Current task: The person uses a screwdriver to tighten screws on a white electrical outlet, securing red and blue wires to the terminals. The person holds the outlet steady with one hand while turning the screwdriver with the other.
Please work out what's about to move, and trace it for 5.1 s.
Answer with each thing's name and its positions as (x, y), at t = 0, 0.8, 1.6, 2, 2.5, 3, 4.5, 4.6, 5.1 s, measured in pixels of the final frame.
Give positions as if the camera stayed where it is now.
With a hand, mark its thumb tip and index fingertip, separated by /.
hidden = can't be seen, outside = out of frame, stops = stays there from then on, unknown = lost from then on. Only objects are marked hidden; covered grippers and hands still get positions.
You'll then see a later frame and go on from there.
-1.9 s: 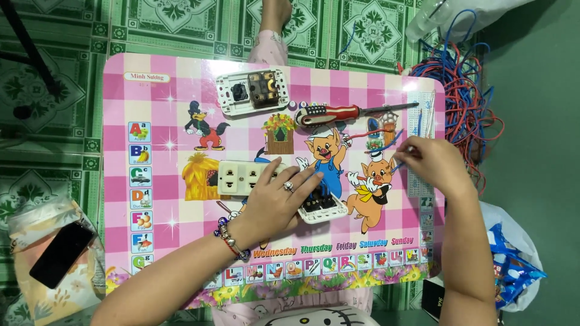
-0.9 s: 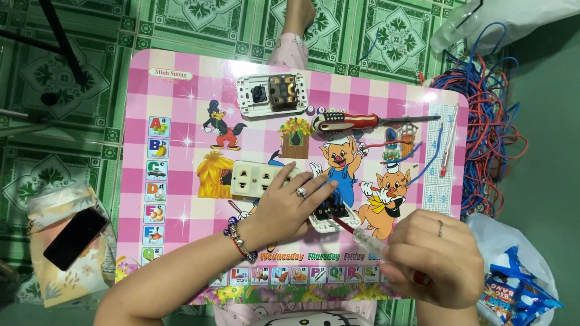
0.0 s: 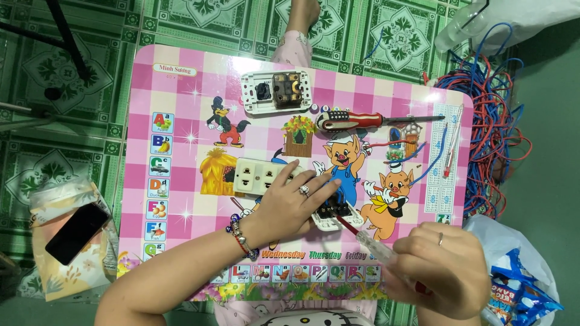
clear-handled screwdriver with red cap: (378, 250) (380, 241) (385, 238) (387, 239) (381, 243) (380, 242) (389, 246) (384, 244) (403, 229)
right hand: (377, 268)/(395, 273) (374, 246)/(401, 257) (386, 243)/(411, 247) (381, 238)/(414, 246) (385, 250)/(400, 257) (377, 246)/(404, 272) (383, 254)/(408, 254) (382, 255)/(406, 243) (380, 227)/(388, 220)

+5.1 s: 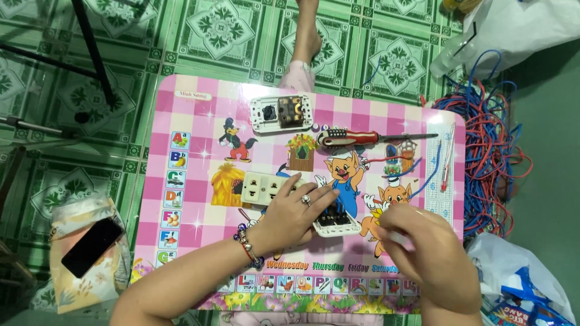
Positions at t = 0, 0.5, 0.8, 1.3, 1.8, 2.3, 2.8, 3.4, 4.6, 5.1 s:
clear-handled screwdriver with red cap: (399, 238) hidden hidden hidden hidden hidden hidden hidden (470, 204) (382, 243)
right hand: (377, 237)/(384, 229) (352, 228)/(338, 219) (359, 226)/(342, 214) (357, 227)/(338, 213) (346, 222)/(328, 220) (344, 224)/(333, 225) (340, 224)/(333, 226) (338, 223)/(331, 227) (445, 204)/(441, 184) (365, 249)/(384, 234)

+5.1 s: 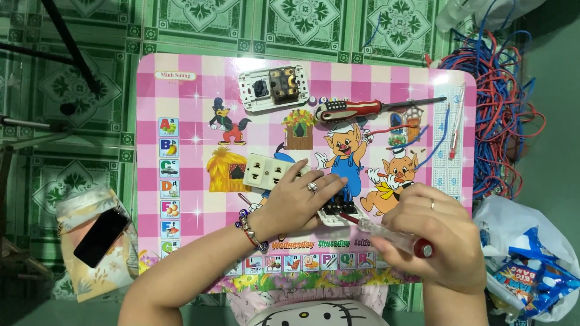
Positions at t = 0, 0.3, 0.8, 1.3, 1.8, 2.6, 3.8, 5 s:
clear-handled screwdriver with red cap: (388, 235) (381, 236) (380, 236) (364, 247) (379, 232) (372, 233) (371, 238) (395, 245)
right hand: (369, 240)/(390, 226) (364, 240)/(387, 229) (363, 238)/(373, 243) (360, 246)/(381, 268) (375, 234)/(398, 245) (364, 231)/(380, 243) (359, 239)/(380, 243) (374, 246)/(379, 238)

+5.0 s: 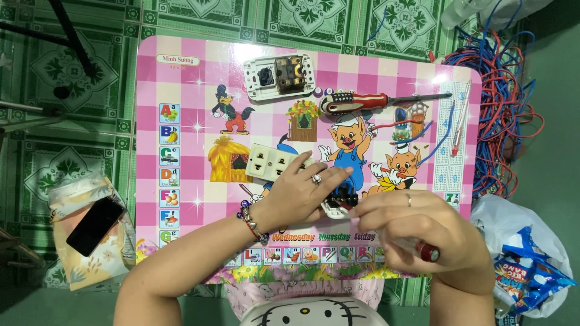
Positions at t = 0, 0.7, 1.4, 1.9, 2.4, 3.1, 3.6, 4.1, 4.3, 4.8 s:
clear-handled screwdriver with red cap: (403, 239) (377, 222) (387, 221) (373, 227) (376, 219) (372, 211) (365, 212) (369, 214) (366, 217) (367, 219)
white outlet with black terminal block: (341, 203) (341, 199) (348, 202) (348, 206) (353, 196) (346, 191) (338, 189) (340, 193) (338, 195) (331, 182)
short looped blue wire: hidden (344, 166) (358, 162) (357, 158) (368, 161) hidden hidden (344, 169) (345, 171) (328, 132)
left hand: (330, 200)/(350, 166) (339, 223)/(346, 165) (335, 196)/(339, 194) (335, 203)/(338, 195) (341, 193)/(340, 192) (420, 131)/(417, 134) (462, 144)/(459, 131) (340, 182)/(338, 166) (334, 178)/(336, 169) (311, 135)/(309, 129)
right hand: (381, 240)/(389, 232) (356, 214)/(354, 202) (361, 216)/(357, 203) (355, 217)/(356, 206) (365, 214)/(359, 195) (362, 211)/(353, 188) (354, 212)/(348, 191) (358, 210)/(348, 190) (355, 212)/(346, 193) (351, 206)/(343, 193)

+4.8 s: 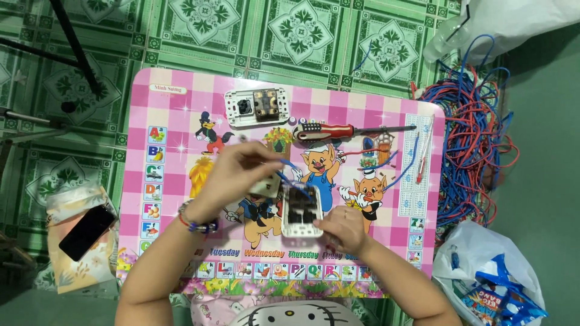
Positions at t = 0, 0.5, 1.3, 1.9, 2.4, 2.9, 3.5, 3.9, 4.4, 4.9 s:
clear-handled screwdriver with red cap: (332, 246) (334, 249) (341, 251) (356, 257) (350, 230) (373, 207) (364, 233) (369, 243) (367, 247) (360, 250)
white outlet with black terminal block: (302, 210) (302, 219) (307, 226) (301, 219) (298, 213) (307, 204) (315, 204) stops
short looped blue wire: (289, 169) (260, 150) (256, 137) stops
left hand: (281, 168)/(280, 163) (252, 146)/(255, 144) (306, 217)/(315, 199) (306, 217)/(314, 207) (309, 233)/(311, 199) (306, 216)/(300, 204) (305, 217)/(311, 198) stops
right hand: (319, 233)/(312, 221) (321, 236)/(314, 227) (323, 244)/(320, 229) (341, 253)/(334, 228) (344, 228)/(347, 217) (354, 202)/(380, 200) (351, 237)/(371, 230) (356, 238)/(376, 241) (353, 240)/(375, 243) (340, 240)/(356, 242)

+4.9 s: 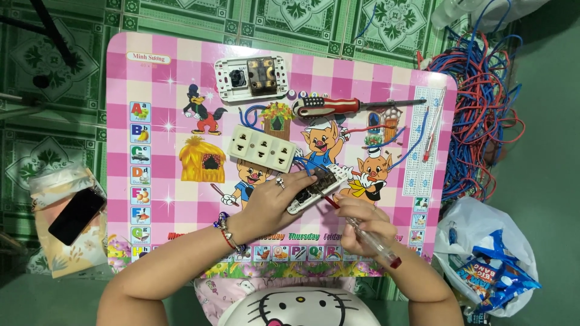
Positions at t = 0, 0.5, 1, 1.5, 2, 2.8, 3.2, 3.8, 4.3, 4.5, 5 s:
clear-handled screwdriver with red cap: (365, 235) (369, 234) (366, 221) (387, 211) (367, 196) (359, 212) (349, 215) (345, 216) (349, 216) (347, 219) (351, 215)
left hand: (309, 202)/(314, 178) (309, 205)/(317, 183) (306, 199)/(319, 183) (306, 200)/(319, 183) (313, 207)/(322, 187) (312, 207)/(320, 186) stops
right hand: (344, 223)/(362, 227) (346, 219)/(359, 226) (343, 205)/(349, 212) (358, 189)/(402, 191) (338, 198)/(406, 184) (335, 207)/(374, 218) (340, 218)/(351, 224) (335, 215)/(357, 230) (350, 217)/(364, 232) (345, 225)/(359, 226) (349, 222)/(367, 220)

